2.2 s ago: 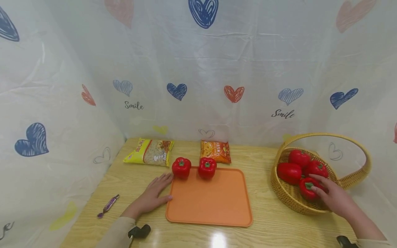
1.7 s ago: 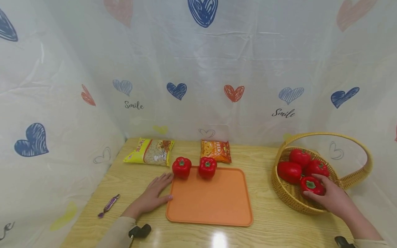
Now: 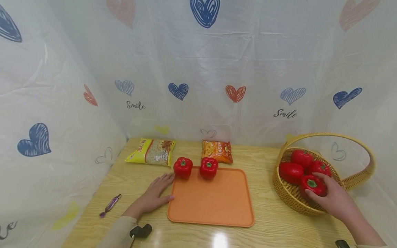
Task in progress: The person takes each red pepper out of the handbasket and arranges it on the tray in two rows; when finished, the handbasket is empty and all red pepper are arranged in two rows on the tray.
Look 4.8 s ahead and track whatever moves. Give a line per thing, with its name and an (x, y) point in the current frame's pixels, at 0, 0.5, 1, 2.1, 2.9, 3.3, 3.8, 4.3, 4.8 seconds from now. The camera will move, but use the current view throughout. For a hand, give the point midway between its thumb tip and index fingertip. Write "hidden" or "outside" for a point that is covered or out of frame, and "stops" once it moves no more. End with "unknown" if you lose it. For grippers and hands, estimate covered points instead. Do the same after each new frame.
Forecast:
red bell pepper: (313, 185) (309, 183) (303, 181) (280, 182) (260, 180) (251, 177) (242, 173) (236, 172) (234, 172)
right hand: (311, 185) (306, 183) (300, 181) (277, 182) (258, 179) (249, 177) (239, 173) (233, 172) (230, 171)

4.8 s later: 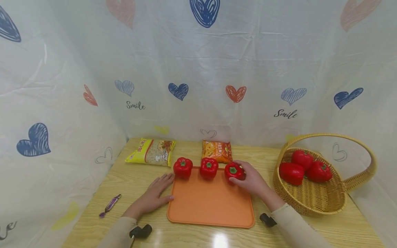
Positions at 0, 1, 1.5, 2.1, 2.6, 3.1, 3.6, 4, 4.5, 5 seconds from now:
right hand: (230, 172) (230, 172) (238, 173) (258, 173) (277, 173) (290, 172) (293, 173) (293, 175) stops

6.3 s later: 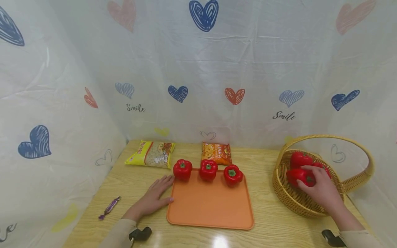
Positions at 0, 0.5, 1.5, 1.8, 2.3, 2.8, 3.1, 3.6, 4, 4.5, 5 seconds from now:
red bell pepper: (300, 177) (303, 179) (295, 180) (288, 181) (272, 185) (255, 188) (245, 191) (227, 192) (214, 191) (201, 191) (190, 188)
right hand: (301, 177) (301, 179) (291, 178) (284, 180) (269, 184) (251, 190) (240, 192) (221, 194) (209, 193) (195, 193) (184, 190)

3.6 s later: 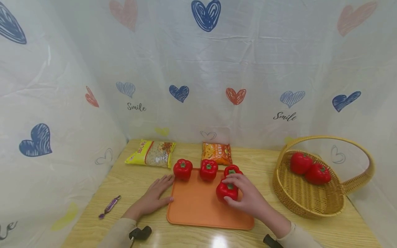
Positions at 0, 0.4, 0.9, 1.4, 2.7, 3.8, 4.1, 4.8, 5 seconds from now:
red bell pepper: (227, 192) (215, 191) (201, 190) (190, 188) (183, 188) stops
right hand: (222, 193) (209, 193) (196, 193) (185, 189) (179, 190) (187, 189) (194, 189) (213, 190) (217, 190)

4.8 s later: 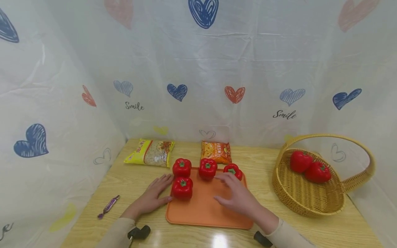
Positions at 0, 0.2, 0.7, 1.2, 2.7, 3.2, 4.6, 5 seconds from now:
right hand: (212, 189) (216, 189) (232, 186) (250, 183) (298, 157) (304, 152) (301, 154) (297, 155)

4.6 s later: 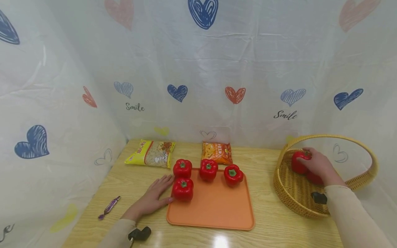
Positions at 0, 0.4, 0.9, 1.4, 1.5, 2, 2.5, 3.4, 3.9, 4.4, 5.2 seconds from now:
red bell pepper: (301, 161) (300, 162) (300, 163) (300, 163) (300, 163) (301, 163) (302, 163) (304, 168) (302, 171) (300, 173) (291, 179)
right hand: (302, 154) (299, 156) (298, 160) (298, 161) (298, 161) (298, 161) (299, 161) (298, 166) (296, 170) (294, 172) (284, 178)

